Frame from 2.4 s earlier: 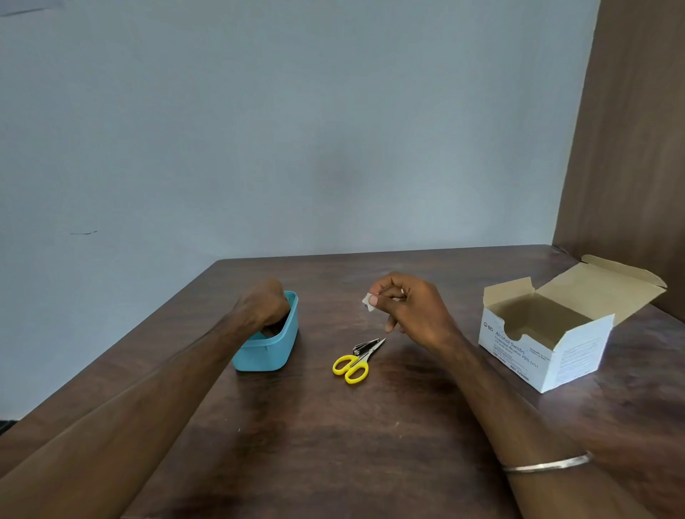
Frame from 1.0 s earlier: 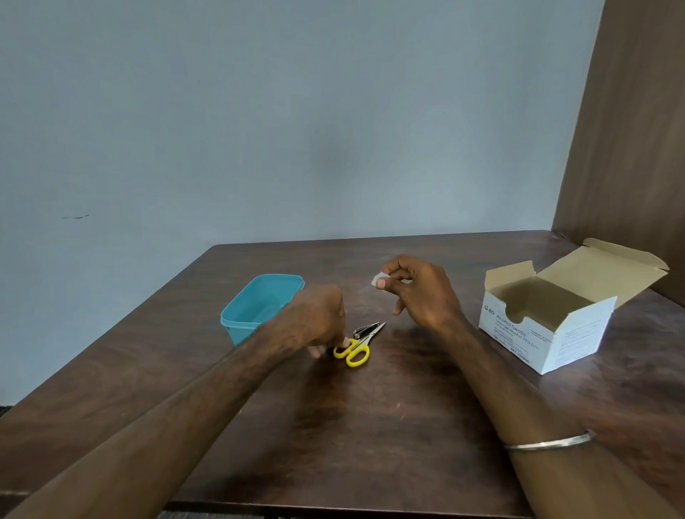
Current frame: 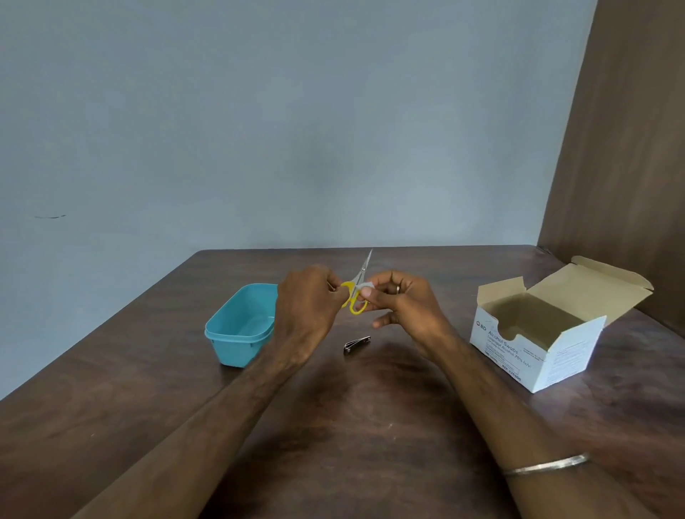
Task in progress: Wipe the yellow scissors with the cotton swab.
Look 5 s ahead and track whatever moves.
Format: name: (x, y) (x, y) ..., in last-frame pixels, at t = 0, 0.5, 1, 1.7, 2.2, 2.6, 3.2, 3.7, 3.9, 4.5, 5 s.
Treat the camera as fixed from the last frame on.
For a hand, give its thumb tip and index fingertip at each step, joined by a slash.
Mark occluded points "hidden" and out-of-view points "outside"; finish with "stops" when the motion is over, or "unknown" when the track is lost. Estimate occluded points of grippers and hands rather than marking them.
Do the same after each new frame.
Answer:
yellow-handled scissors: (356, 287) (358, 280) (338, 288) (348, 312) (346, 318) (346, 323) (346, 321) (345, 321) (344, 321) (343, 322) (348, 275)
small white cotton swab: (365, 288) (373, 285) (357, 295) (357, 290) (355, 313) (353, 318) (352, 316) (353, 316) (359, 315) (362, 318) (366, 287)
left hand: (343, 284)/(338, 288) (324, 278)/(330, 264) (335, 266)/(332, 267) (346, 278)/(350, 281) (349, 284)/(351, 285) (354, 286)/(352, 292) (349, 286)/(351, 290) (349, 287)/(351, 291) (350, 287)/(350, 289) (349, 288)/(349, 290) (340, 264)/(337, 261)
right hand: (363, 290)/(366, 289) (371, 288)/(374, 289) (355, 299)/(357, 297) (361, 291)/(356, 290) (354, 310)/(352, 306) (353, 313)/(348, 313) (352, 311)/(347, 314) (353, 312)/(348, 314) (360, 311)/(355, 315) (361, 313)/(358, 316) (366, 282)/(361, 285)

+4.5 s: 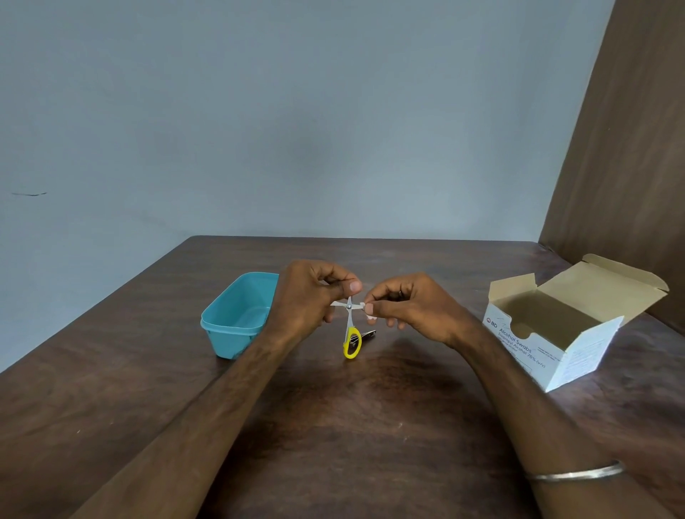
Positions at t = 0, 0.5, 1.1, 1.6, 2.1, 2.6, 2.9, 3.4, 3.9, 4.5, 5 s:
yellow-handled scissors: (350, 316) (358, 266) (333, 281) (351, 283) (356, 295) stops
small white cotton swab: (369, 311) (375, 279) (355, 290) (389, 263) (365, 309) (368, 310) (366, 311) (368, 312) (373, 312) (361, 287) (356, 292)
left hand: (357, 280)/(357, 282) (350, 254)/(344, 251) (330, 247)/(336, 254) (352, 257)/(349, 256) (360, 271)/(360, 269) (354, 270)/(355, 277) (356, 271)/(357, 277) (357, 271)/(356, 280) (345, 249)/(349, 278) (342, 249)/(349, 268) (343, 250)/(346, 275)
right hand: (368, 306)/(365, 309) (375, 274)/(369, 278) (355, 282)/(351, 287) (390, 261)/(385, 260) (364, 302)/(360, 301) (366, 302)/(363, 306) (364, 302)/(360, 305) (365, 304)/(362, 308) (370, 305)/(366, 306) (360, 287)/(356, 285) (354, 291)/(350, 291)

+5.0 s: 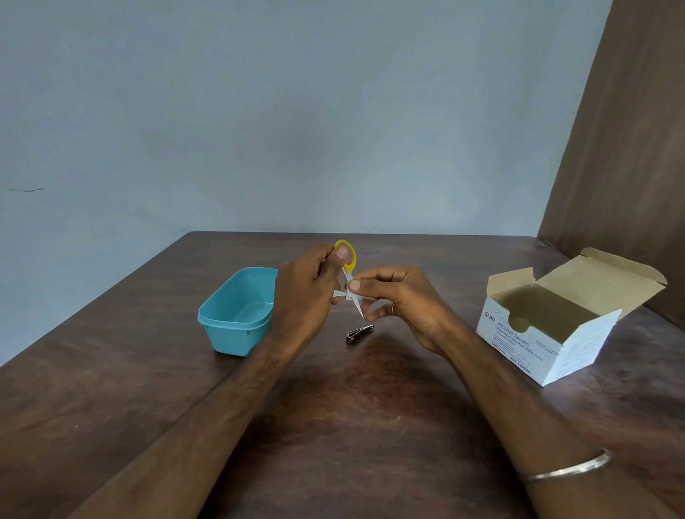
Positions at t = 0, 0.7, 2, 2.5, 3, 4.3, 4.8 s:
yellow-handled scissors: (350, 289) (352, 292) (358, 280) (352, 266) (352, 290) (355, 303) (352, 303)
small white cotton swab: (353, 287) (354, 285) (362, 276) (370, 288) (381, 249) (355, 285) (353, 283)
left hand: (341, 245)/(344, 269) (345, 248)/(347, 270) (352, 249)/(352, 249) (328, 244)/(326, 245) (340, 250)/(344, 254) (352, 264)/(351, 268) (348, 260)/(349, 265)
right hand: (351, 286)/(347, 286) (353, 280)/(346, 285) (361, 270)/(353, 274) (369, 280)/(367, 284) (384, 249)/(382, 247) (361, 280)/(358, 284) (356, 279)/(355, 283)

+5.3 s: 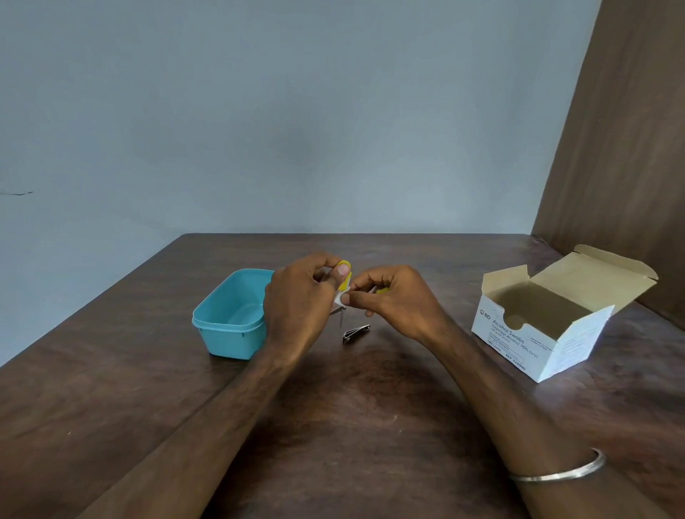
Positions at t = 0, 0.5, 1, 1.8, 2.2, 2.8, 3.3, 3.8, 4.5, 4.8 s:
yellow-handled scissors: (344, 287) (344, 301) (347, 305) (345, 307) (344, 309) (343, 309) (343, 309) (352, 313) (373, 293) (369, 293)
small white cotton swab: (341, 299) (339, 299) (342, 296) (360, 304) (349, 318) (367, 328) (353, 322) (357, 278) (371, 257) (354, 259)
left hand: (344, 261)/(342, 268) (341, 256)/(345, 263) (338, 253)/(343, 268) (338, 257)/(342, 268) (340, 260)/(343, 269) (340, 261)/(340, 268) (340, 261)/(341, 269) (345, 262)/(355, 257) (366, 283)/(349, 255) (365, 286)/(357, 263)
right hand: (341, 296)/(343, 295) (338, 296)/(343, 302) (340, 289)/(344, 295) (361, 304)/(360, 301) (351, 316)/(350, 312) (364, 323)/(363, 321) (351, 323)/(352, 319) (358, 276)/(352, 275) (364, 258)/(360, 268) (365, 256)/(352, 262)

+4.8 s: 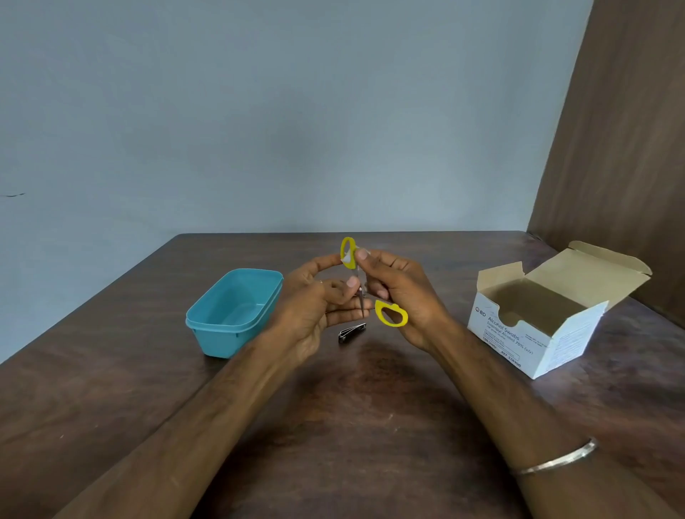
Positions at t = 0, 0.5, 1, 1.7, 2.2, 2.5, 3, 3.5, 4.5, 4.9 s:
yellow-handled scissors: (364, 291) (359, 276) (338, 237) (355, 264) (371, 281) (361, 274) (362, 279) (356, 281) (360, 286) (361, 288)
small white cotton swab: (349, 258) (353, 258) (359, 259) (390, 265) (386, 240) (392, 238) (378, 249) (395, 242) (388, 253) (378, 253)
left hand: (360, 284)/(351, 262) (356, 283)/(366, 273) (350, 254)/(368, 270) (341, 253)/(312, 225) (365, 284)/(370, 289) (357, 275)/(359, 286) (355, 280)/(359, 287) (344, 279)/(356, 281) (362, 285)/(390, 292) (364, 285)/(386, 292)
right hand: (360, 254)/(347, 261) (353, 276)/(346, 253) (359, 263)/(350, 261) (375, 244)/(391, 272) (391, 230)/(374, 247) (386, 240)/(380, 243) (369, 258)/(383, 240) (385, 244)/(380, 246) (379, 264)/(375, 236) (374, 261)/(374, 240)

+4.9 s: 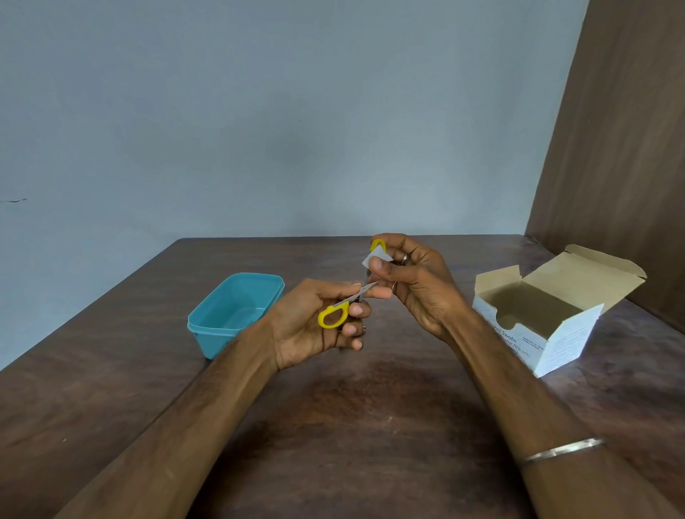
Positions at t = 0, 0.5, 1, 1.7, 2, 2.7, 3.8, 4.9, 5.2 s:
yellow-handled scissors: (360, 292) (360, 280) (338, 256) (349, 288) (348, 290) (351, 289) (335, 260) (339, 277) (350, 289)
small white cotton swab: (377, 257) (395, 248) (383, 265) (369, 259) (368, 256) (351, 256) (370, 272) (380, 244) (380, 248)
left hand: (363, 289)/(385, 296) (357, 276)/(377, 278) (330, 248)/(342, 248) (350, 273)/(349, 264) (348, 274)/(350, 266) (350, 273)/(349, 261) (333, 253)/(292, 200) (341, 268)/(342, 274) (357, 284)/(364, 291)
right hand: (373, 266)/(372, 244) (384, 253)/(381, 253) (374, 264)/(374, 267) (365, 259)/(361, 259) (368, 255)/(359, 259) (356, 274)/(342, 258) (362, 262)/(371, 287) (377, 252)/(374, 246) (374, 256)/(376, 248)

